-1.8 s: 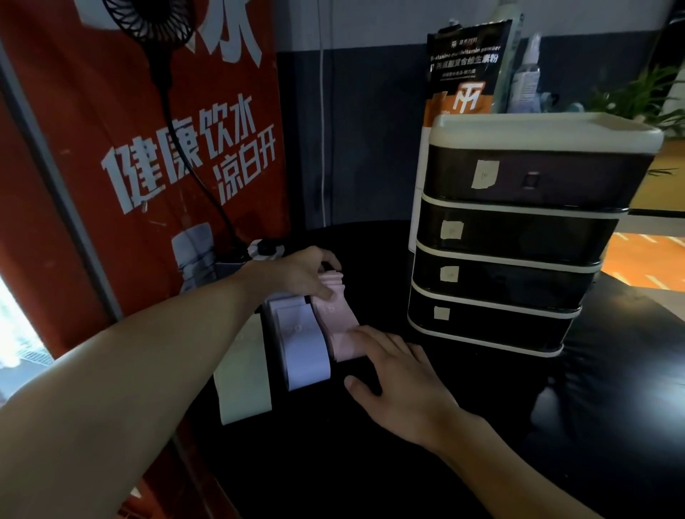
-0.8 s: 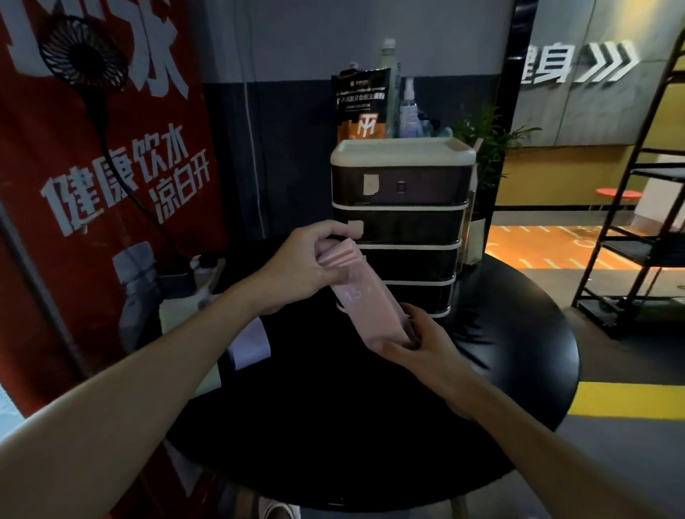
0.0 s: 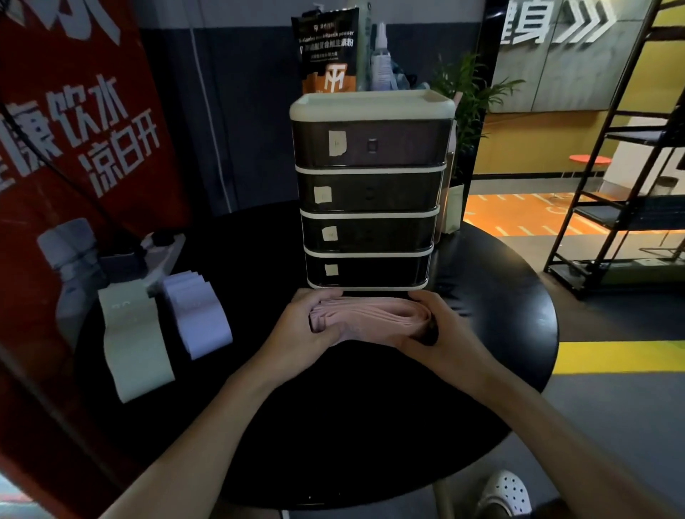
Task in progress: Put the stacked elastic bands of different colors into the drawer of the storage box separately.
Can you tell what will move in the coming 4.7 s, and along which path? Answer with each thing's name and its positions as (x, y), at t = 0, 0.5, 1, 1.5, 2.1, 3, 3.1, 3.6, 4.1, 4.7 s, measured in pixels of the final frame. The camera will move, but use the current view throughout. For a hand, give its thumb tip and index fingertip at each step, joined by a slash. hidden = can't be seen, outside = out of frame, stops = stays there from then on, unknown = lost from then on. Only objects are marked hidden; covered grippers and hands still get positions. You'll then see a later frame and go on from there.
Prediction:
stack of pink elastic bands: (370, 320) (370, 320) (368, 323) (369, 323) (369, 327) (375, 343) stops
left hand: (341, 325)/(345, 292) (345, 330)/(341, 290) (337, 332)/(336, 300) (335, 332)/(342, 291) (335, 326)/(340, 293) (339, 331)/(348, 331) (346, 336)/(350, 331) (345, 318)/(350, 325) (328, 200)/(315, 180) (332, 207)/(317, 175)
right hand: (391, 342)/(403, 294) (400, 338)/(401, 300) (399, 338)/(402, 298) (396, 328)/(397, 300) (399, 330)/(398, 306) (398, 331)/(397, 320) (395, 341)/(396, 333) (405, 305)/(402, 308) (417, 203)/(430, 166) (419, 212)/(435, 175)

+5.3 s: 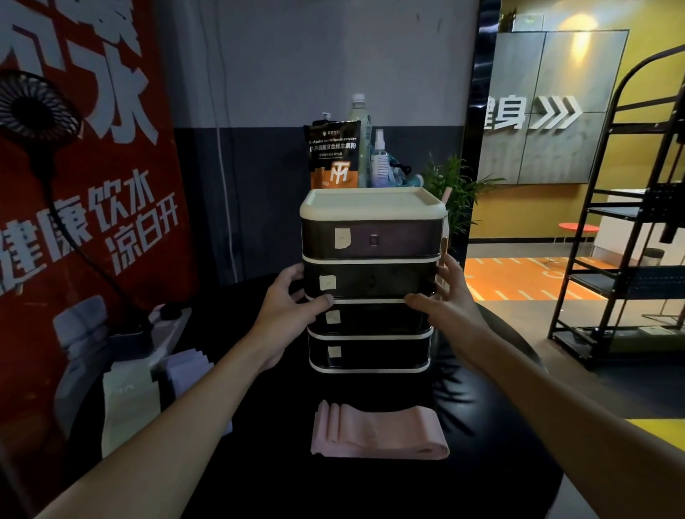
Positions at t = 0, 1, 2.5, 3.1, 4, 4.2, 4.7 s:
stack of pink elastic bands: (380, 432) (380, 432) (381, 435) (376, 441) (389, 275) (386, 261) (375, 282)
translucent dark drawer: (370, 280) (375, 306) (378, 314) stops
left hand: (332, 296)/(314, 265) (320, 327)/(293, 280) (345, 449)/(345, 389) (349, 444)/(345, 413) (353, 277)/(347, 252) (353, 262)/(347, 242) (350, 290)/(346, 281)
right hand: (404, 298)/(430, 250) (425, 337)/(450, 281) (414, 447)/(423, 406) (402, 450)/(407, 413) (423, 275)/(432, 263) (411, 262)/(418, 254) (396, 278)/(408, 284)

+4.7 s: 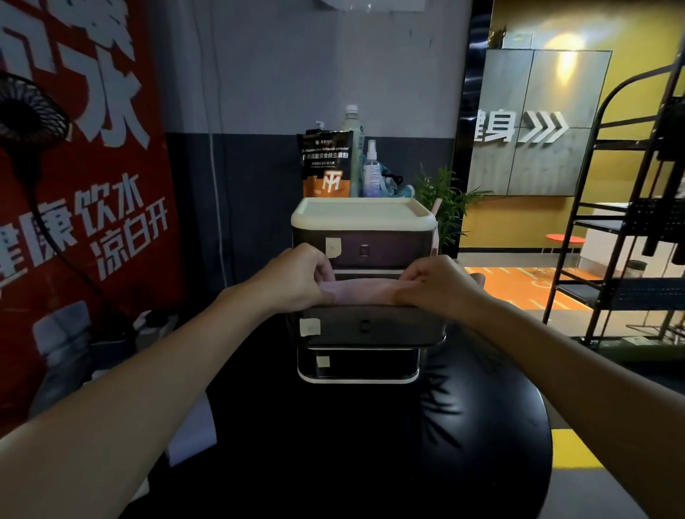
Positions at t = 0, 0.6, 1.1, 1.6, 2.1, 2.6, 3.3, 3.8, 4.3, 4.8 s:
stack of purple elastic bands: (192, 430) (192, 430) (192, 430) (192, 430) (192, 430) (192, 430) (192, 430) (192, 430) (192, 430) (176, 410)
translucent dark drawer: (366, 323) (366, 323) (364, 322) (364, 320) (361, 311) (361, 294) (361, 289) stops
left hand: (339, 299)/(336, 291) (329, 304)/(309, 256) (319, 321)/(316, 252) (314, 321)/(312, 251) (318, 308)/(300, 243) (322, 288)/(299, 257) (322, 281)/(299, 257) (242, 317)/(246, 310) (160, 366)/(167, 355) (186, 384)/(193, 354)
right hand: (385, 288)/(397, 294) (404, 299)/(411, 273) (413, 320)/(418, 244) (405, 319)/(413, 242) (397, 313)/(412, 240) (394, 291)/(418, 256) (392, 281)/(420, 258) (346, 337)/(366, 305) (198, 443)/(208, 391) (184, 466)/(185, 403)

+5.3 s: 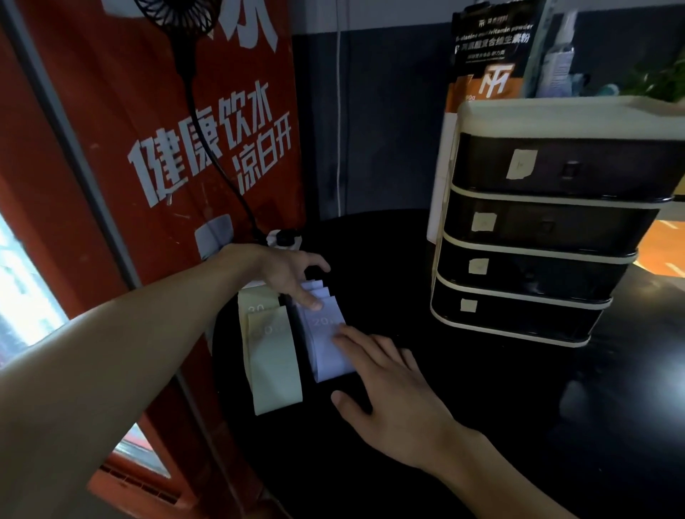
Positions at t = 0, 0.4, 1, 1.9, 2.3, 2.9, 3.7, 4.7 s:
stack of purple elastic bands: (325, 332) (324, 327) (414, 308) (543, 400) (538, 399) (541, 405) (536, 403) (531, 403)
left hand: (321, 308)/(327, 268) (324, 307)/(337, 271) (410, 289)/(424, 211) (507, 419)/(515, 352) (511, 427)/(505, 342) (519, 421)/(509, 363) (527, 435)/(500, 360) (504, 392)/(477, 329)
right hand: (332, 389)/(329, 328) (334, 389)/(331, 332) (432, 336)/(463, 283) (576, 438)/(588, 364) (564, 441)/(602, 343) (572, 435)/(588, 355) (556, 429)/(575, 362) (580, 404)/(601, 360)

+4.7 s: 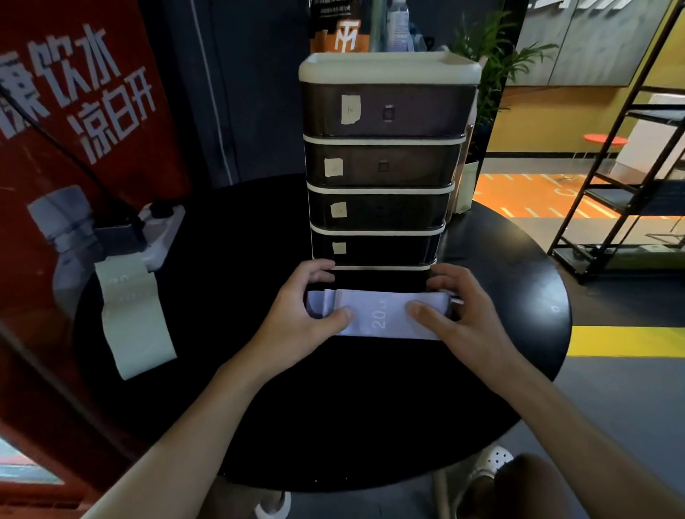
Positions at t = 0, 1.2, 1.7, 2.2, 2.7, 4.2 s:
stack of purple elastic bands: (380, 314) (384, 319) (387, 319) (387, 319) (387, 319) (366, 317)
translucent dark drawer: (379, 211) (379, 211) (379, 211) (380, 210) (381, 228) (386, 247)
left hand: (354, 308)/(335, 262) (361, 312)/(363, 296) (344, 241)/(333, 215) (341, 220)/(326, 194) (335, 237)/(315, 200) (355, 292)/(340, 290)
right hand: (410, 305)/(426, 269) (413, 316)/(404, 301) (420, 238)/(424, 221) (419, 223)/(442, 181) (424, 247)/(454, 197) (382, 319)/(373, 301)

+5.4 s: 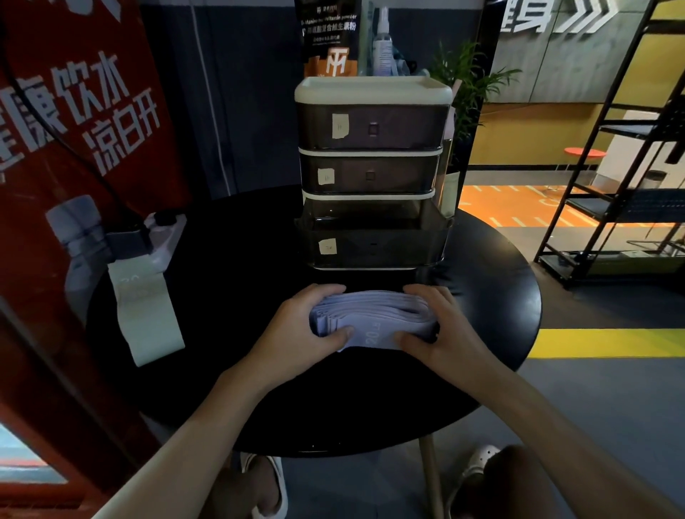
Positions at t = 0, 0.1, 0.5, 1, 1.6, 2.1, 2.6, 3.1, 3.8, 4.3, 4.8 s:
stack of purple elastic bands: (374, 318) (374, 319) (375, 320) (370, 322) (372, 324) (377, 192) (377, 208) (378, 211) (363, 193) stops
translucent dark drawer: (372, 244) (372, 244) (372, 244) (372, 244) (372, 244) (372, 244) (372, 244) (372, 244) (374, 240) (368, 234) (368, 223)
left hand: (353, 327)/(345, 282) (353, 329)/(345, 283) (358, 331)/(346, 295) (352, 331)/(347, 287) (340, 336)/(339, 296) (342, 210)/(334, 170) (350, 228)/(342, 203) (350, 226)/(345, 202) (343, 246)/(318, 191) (336, 231)/(296, 198) (337, 221)/(311, 200)
right hand: (394, 336)/(402, 288) (393, 331)/(406, 281) (391, 332)/(400, 291) (391, 327)/(394, 288) (401, 332)/(407, 296) (406, 208)/(417, 178) (397, 221)/(405, 200) (394, 221)/(402, 198) (415, 257)/(428, 188) (401, 241)/(423, 193) (403, 225)/(420, 208)

